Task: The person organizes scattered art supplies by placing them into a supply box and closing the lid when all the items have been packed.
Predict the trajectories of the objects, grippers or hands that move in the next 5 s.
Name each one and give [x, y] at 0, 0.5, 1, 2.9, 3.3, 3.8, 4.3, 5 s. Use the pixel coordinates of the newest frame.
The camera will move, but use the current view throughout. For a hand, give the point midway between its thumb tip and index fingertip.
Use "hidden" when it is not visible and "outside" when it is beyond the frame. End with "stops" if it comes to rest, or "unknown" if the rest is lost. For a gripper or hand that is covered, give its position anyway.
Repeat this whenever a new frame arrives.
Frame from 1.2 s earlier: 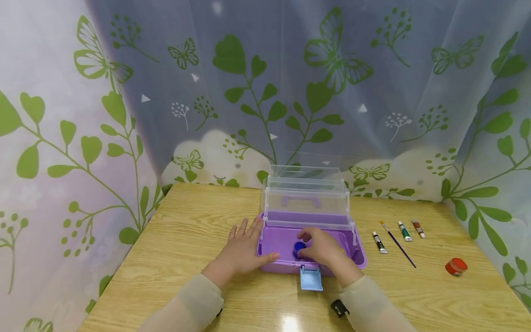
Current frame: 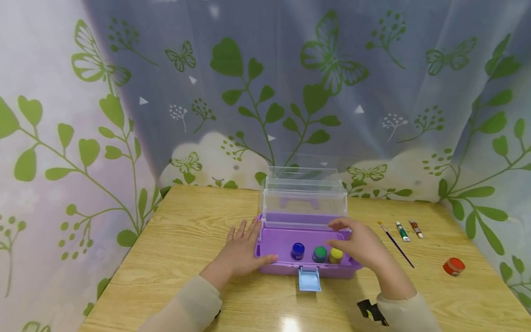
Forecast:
right hand: [324, 230] [360, 221] [401, 218] [458, 248] [448, 255] [448, 258] [441, 262] [439, 257]

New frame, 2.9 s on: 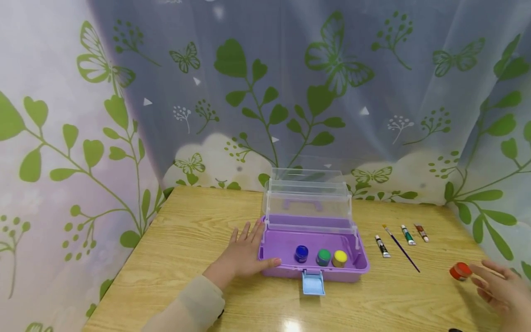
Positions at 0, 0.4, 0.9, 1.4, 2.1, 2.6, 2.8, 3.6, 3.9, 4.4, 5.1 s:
red paint jar: [460, 271] [460, 271] [461, 270] [461, 270] [460, 271] [460, 269] [459, 266] [443, 247] [429, 242] [407, 231] [371, 221]
right hand: [466, 252] [455, 259] [455, 263] [447, 266] [446, 262] [444, 259] [445, 254] [432, 237] [416, 232] [396, 225] [363, 215]

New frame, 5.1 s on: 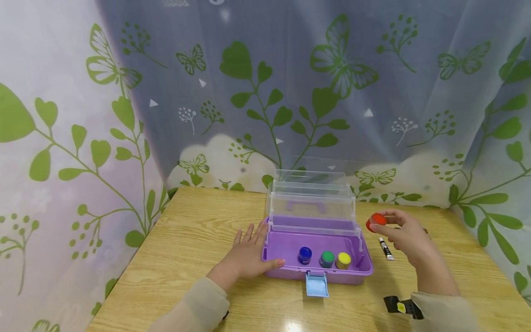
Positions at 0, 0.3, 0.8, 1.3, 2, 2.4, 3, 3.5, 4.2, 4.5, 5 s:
red paint jar: [376, 222] [362, 219] [343, 214] [318, 219] [293, 236] [289, 242] [286, 249] [285, 251] stops
right hand: [367, 217] [354, 212] [336, 209] [312, 216] [288, 234] [284, 241] [283, 247] [282, 249] [281, 250] [281, 249] [286, 247]

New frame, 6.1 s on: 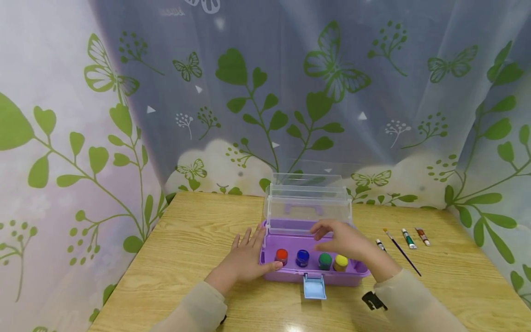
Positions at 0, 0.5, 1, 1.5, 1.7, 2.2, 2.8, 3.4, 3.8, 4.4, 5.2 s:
black paint tube: [382, 247] [382, 247] [382, 247] [382, 247] [382, 247] [382, 247] [382, 247] [384, 250] [383, 251] [386, 247] [383, 227]
right hand: [310, 237] [331, 228] [351, 224] [366, 224] [369, 225] [375, 234] [377, 239] [374, 244] [375, 245] [377, 241] [373, 221]

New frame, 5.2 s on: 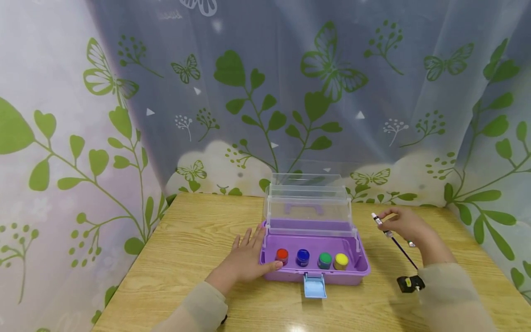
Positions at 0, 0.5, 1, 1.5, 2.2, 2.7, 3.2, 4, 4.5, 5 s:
black paint tube: [382, 225] [366, 213] [347, 212] [337, 217] [334, 224] stops
right hand: [372, 220] [357, 208] [340, 209] [331, 214] [331, 223] [332, 224] [337, 215] [364, 208] [383, 210] [392, 210]

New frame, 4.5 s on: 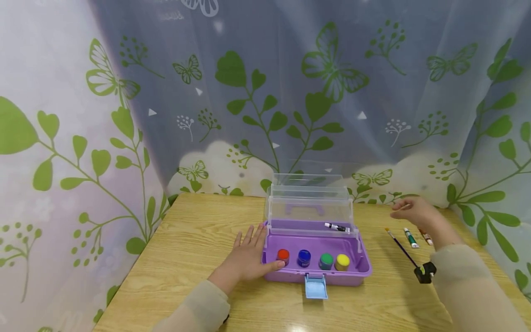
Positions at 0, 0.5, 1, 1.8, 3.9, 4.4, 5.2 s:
green paint tube: [411, 238] [411, 238] [411, 238] [410, 239] hidden hidden [383, 199]
right hand: [385, 210] [394, 211] [400, 220] [399, 233] unknown

